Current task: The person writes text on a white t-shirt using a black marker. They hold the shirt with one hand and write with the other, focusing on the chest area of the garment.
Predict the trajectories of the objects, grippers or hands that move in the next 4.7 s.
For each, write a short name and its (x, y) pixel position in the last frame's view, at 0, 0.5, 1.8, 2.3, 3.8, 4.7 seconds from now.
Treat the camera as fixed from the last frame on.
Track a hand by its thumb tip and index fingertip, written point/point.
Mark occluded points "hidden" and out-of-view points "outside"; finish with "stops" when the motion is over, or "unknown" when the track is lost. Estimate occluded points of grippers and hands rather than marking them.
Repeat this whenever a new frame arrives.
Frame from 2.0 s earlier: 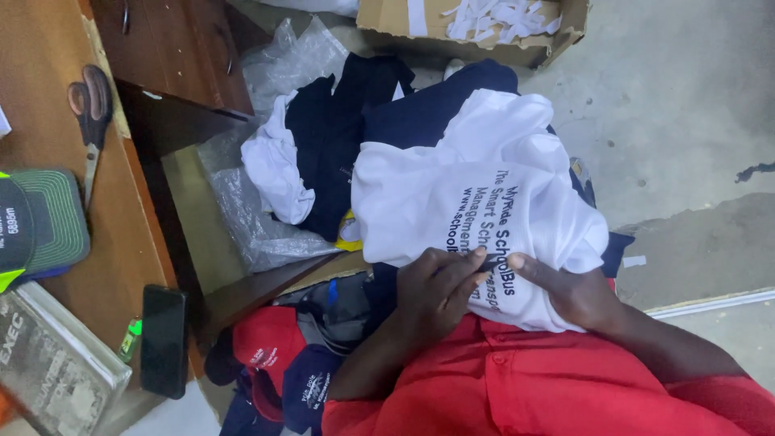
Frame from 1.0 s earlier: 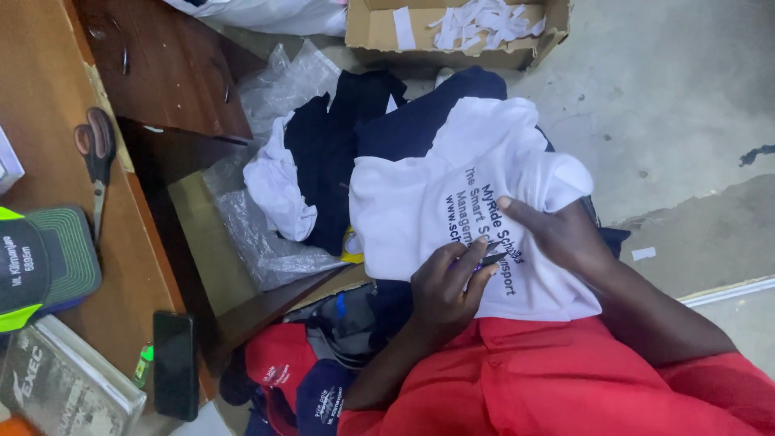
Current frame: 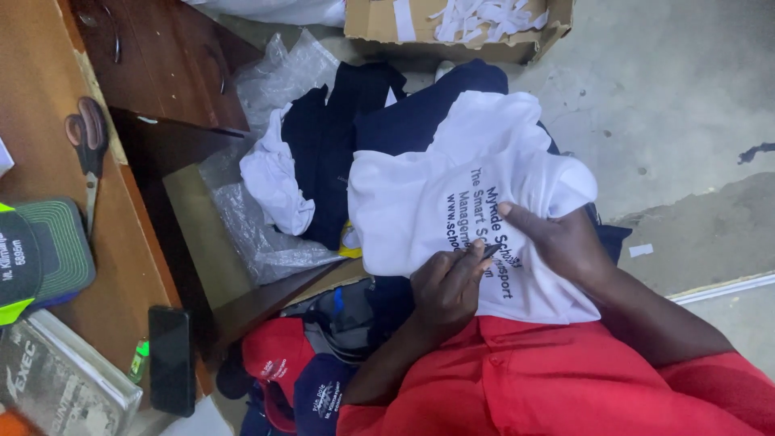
small black and purple marker-like tool: (488, 252) (489, 255) (490, 256) (466, 269) (475, 269) (434, 256)
left hand: (486, 264)/(481, 242) (485, 266)/(478, 244) (487, 267)/(485, 249) (469, 277)/(462, 255) (469, 282)/(469, 262) (476, 395)/(508, 393)
right hand: (493, 203)/(501, 182) (497, 210)/(501, 182) (501, 213)/(508, 180) (498, 238)/(500, 185) (513, 245)/(511, 188) (517, 249)/(497, 216)

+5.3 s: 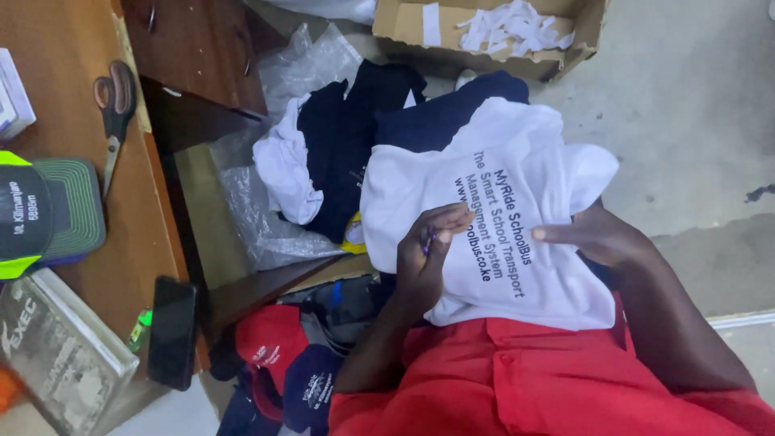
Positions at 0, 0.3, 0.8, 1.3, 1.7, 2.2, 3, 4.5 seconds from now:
small black and purple marker-like tool: (427, 243) (469, 328) (477, 268) (446, 285) (472, 279) (478, 283) (477, 286) (493, 288)
left hand: (445, 232)/(463, 214) (493, 350)/(520, 365) (491, 279)/(479, 232) (462, 281)/(471, 252) (478, 290)/(478, 246) (478, 293)/(481, 264) (477, 293)/(480, 267) (488, 296)/(492, 274)
right hand: (527, 233)/(521, 186) (506, 232)/(498, 201) (509, 235)/(508, 198) (525, 218)/(501, 228) (528, 228)/(511, 223) (521, 224)/(506, 223) (534, 232)/(520, 233) (504, 244)/(494, 221)

